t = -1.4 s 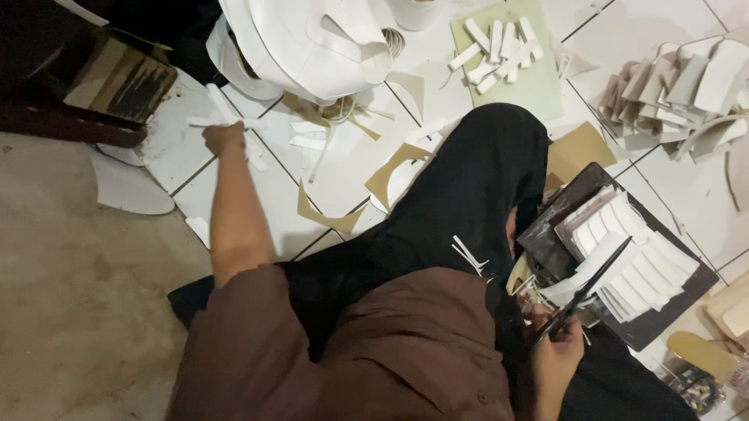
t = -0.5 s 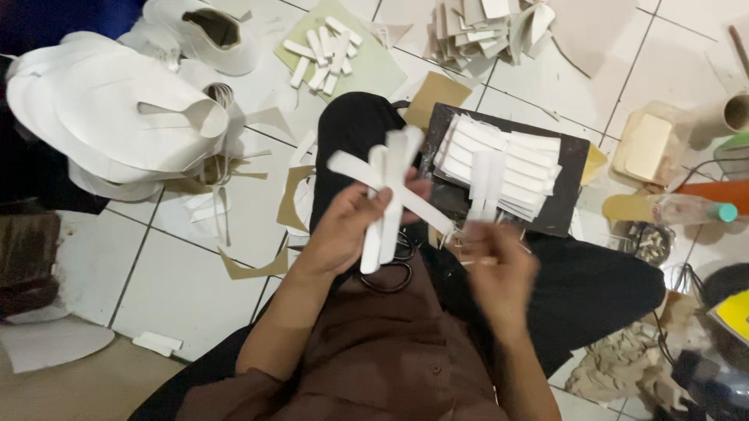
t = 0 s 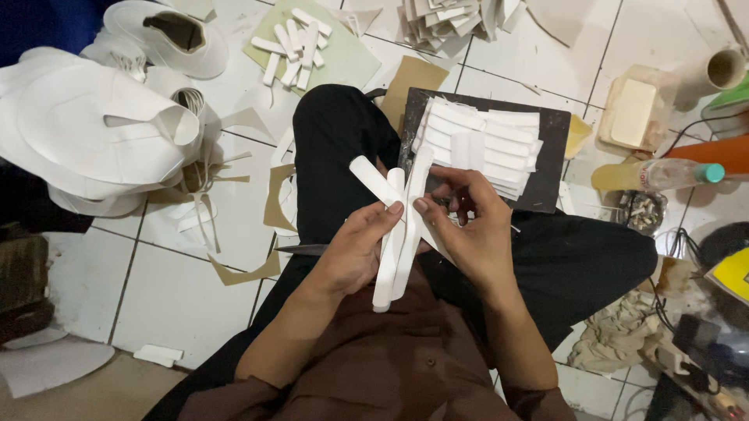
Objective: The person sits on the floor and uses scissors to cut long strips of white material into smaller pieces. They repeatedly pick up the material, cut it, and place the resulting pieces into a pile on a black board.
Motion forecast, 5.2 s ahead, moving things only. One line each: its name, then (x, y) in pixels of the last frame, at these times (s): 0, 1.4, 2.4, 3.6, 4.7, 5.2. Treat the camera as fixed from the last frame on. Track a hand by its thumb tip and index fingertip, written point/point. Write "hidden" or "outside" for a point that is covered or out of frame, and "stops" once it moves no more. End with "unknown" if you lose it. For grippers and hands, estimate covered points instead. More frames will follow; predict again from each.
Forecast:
narrow white strip: (412, 222) (398, 248) (195, 330) (199, 349) stops
narrow white strip: (398, 205) (337, 163) (334, 165) (409, 222) (430, 225) (262, 235)
narrow white strip: (390, 240) (343, 169) stops
narrow white strip: (392, 242) (310, 185) stops
left hand: (411, 201)/(419, 224) (403, 222)/(409, 206) (188, 303)/(168, 318) (313, 174)/(371, 168) (413, 232)/(428, 216) (257, 233)/(259, 233)
right hand: (417, 207)/(436, 178) (404, 278)/(398, 276) (363, 207)/(371, 187) (416, 267)/(414, 271) (424, 249)/(436, 229) (384, 246)/(391, 226)

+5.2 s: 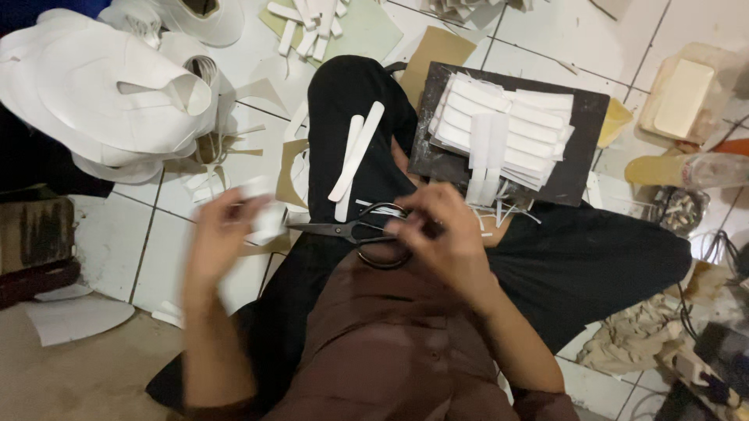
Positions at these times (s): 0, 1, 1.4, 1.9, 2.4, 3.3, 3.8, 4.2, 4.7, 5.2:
narrow white strip: (264, 214) (205, 322) stops
narrow white strip: (357, 152) (367, 191) (389, 256) (525, 178) (431, 237) (434, 250) (205, 289) (214, 293) (237, 301) (237, 301)
narrow white strip: (348, 170) (339, 167) (336, 166) (345, 165) (355, 175) (355, 175) (337, 169) (331, 173) (450, 195) (465, 212)
left hand: (264, 210)/(265, 210) (380, 170)/(393, 171) (347, 140)/(358, 147) (359, 155)/(357, 151) (441, 224)/(461, 191) (432, 270)/(453, 255) (201, 288)/(198, 294) (221, 210)/(234, 216) (430, 198)/(431, 180) (450, 218)/(453, 205)
right hand: (390, 232)/(399, 212) (387, 172)/(388, 167) (406, 253)/(401, 247) (518, 224)/(521, 227) (449, 303)/(430, 284) (459, 244)/(475, 226) (338, 208)/(344, 188) (345, 199)/(323, 186) (440, 240)/(435, 230) (448, 227)/(453, 235)

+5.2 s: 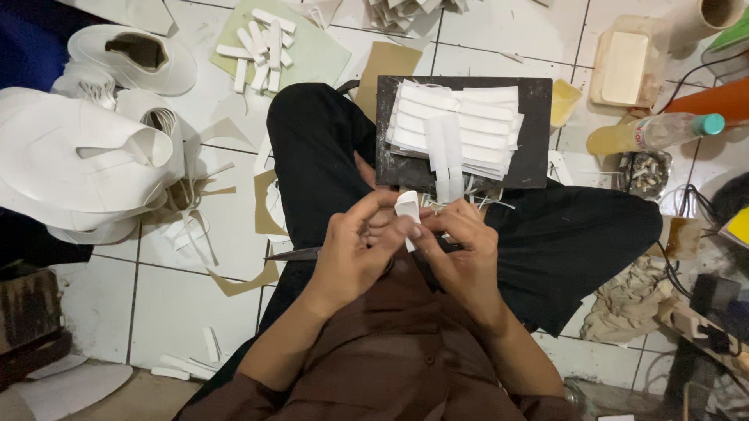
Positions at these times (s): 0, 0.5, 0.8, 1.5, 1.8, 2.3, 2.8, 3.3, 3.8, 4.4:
black scissors: (309, 254) (309, 254) (309, 254) (309, 254) (352, 247) (477, 271) (517, 283) (587, 262) (603, 202) (537, 264)
narrow white strip: (408, 218) (175, 294) hidden hidden hidden hidden hidden hidden hidden hidden
wide white sheet of joined strips: (445, 157) (444, 154) (447, 140) (350, 122) (332, 105) (337, 92) (383, 123) (434, 167) (446, 172) (474, 112)
left hand: (406, 223)/(410, 210) (187, 281)/(179, 300) (209, 293)/(201, 291) (390, 158)/(388, 147) (396, 149)/(372, 127) (402, 157)/(367, 100) (455, 199)/(422, 118) (442, 209)/(467, 186) (457, 228)/(459, 183) (483, 213)/(491, 168)
right hand: (408, 233)/(415, 239) (455, 180)/(477, 165) (433, 165)/(466, 143) (445, 249)/(453, 232) (362, 270)/(362, 250) (454, 304)/(446, 275) (489, 334)/(463, 306) (502, 310)/(489, 283) (480, 245)/(493, 224) (505, 320)/(453, 272)

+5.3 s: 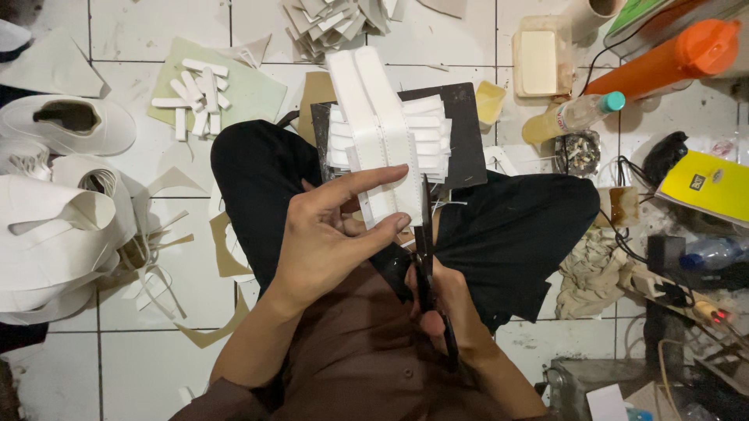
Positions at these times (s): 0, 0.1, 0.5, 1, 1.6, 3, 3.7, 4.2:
black scissors: (425, 263) (426, 262) (425, 266) (420, 274) (419, 278) (430, 265) (432, 268) (441, 272)
wide white sheet of joined strips: (379, 131) (382, 136) (386, 141) (374, 142) (390, 164) (400, 222) (402, 231) (408, 237)
left hand: (406, 225)/(401, 179) (410, 228)/(405, 183) (410, 237)/(408, 188) (406, 226)/(395, 160) (412, 239)/(403, 172) (412, 237)/(401, 183) (420, 254)/(403, 195) (414, 238)/(390, 175)
right hand: (444, 331)/(417, 300) (450, 334)/(413, 297) (448, 335)/(425, 311) (440, 337)/(410, 308) (448, 342)/(421, 323) (443, 325)/(385, 261) (436, 320)/(397, 302) (413, 280)/(396, 275)

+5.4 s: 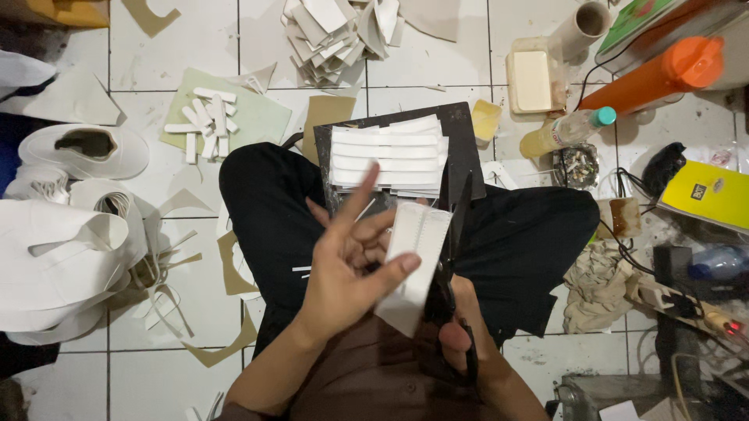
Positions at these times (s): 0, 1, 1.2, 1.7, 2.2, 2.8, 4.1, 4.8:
black scissors: (446, 275) (432, 275) (427, 278) (432, 288) (448, 261) (434, 260) (432, 274) (432, 274)
wide white sheet of joined strips: (413, 267) (373, 265) (365, 268) (346, 259) (387, 169) (379, 177) (412, 149) (410, 155)
left hand: (419, 268)/(393, 195) (415, 246)/(380, 265) (413, 253)/(370, 266) (409, 269)/(370, 268) (385, 203)/(352, 155) (425, 228)/(396, 188) (426, 240)/(412, 162) (423, 250)/(413, 167)
right hand: (427, 311)/(401, 299) (447, 335)/(409, 305) (458, 353)/(421, 325) (439, 336)/(437, 342) (500, 317)/(430, 320) (445, 327)/(389, 272) (463, 346)/(405, 296) (459, 349)/(428, 327)

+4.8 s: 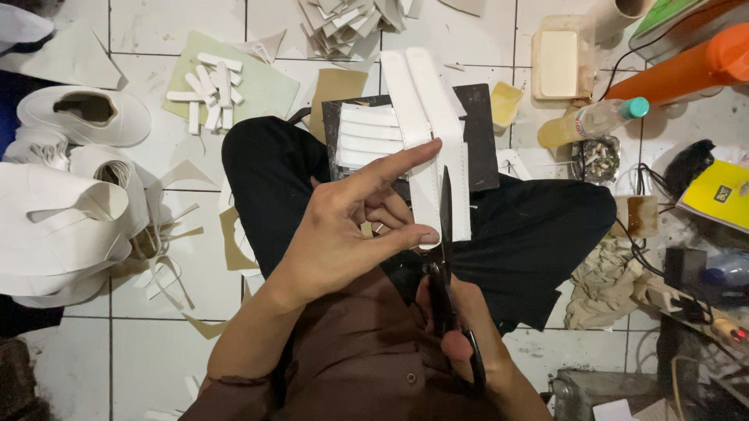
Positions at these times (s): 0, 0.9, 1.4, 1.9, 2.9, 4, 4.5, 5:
wide white sheet of joined strips: (431, 140) (431, 157) (428, 171) (432, 181) (429, 212) (434, 227) (436, 232) (441, 237)
left hand: (436, 245)/(432, 155) (424, 235)/(420, 159) (418, 209)/(420, 146) (427, 221)/(425, 156) (420, 227)/(419, 156) (424, 226)/(412, 150) (429, 232)/(419, 157) (436, 224)/(416, 168)
right hand: (467, 353)/(433, 322) (423, 293)/(417, 305) (467, 350)/(406, 309) (459, 348)/(408, 295) (436, 276)/(413, 290) (438, 322)/(414, 304) (458, 336)/(421, 310) (468, 336)/(427, 307)

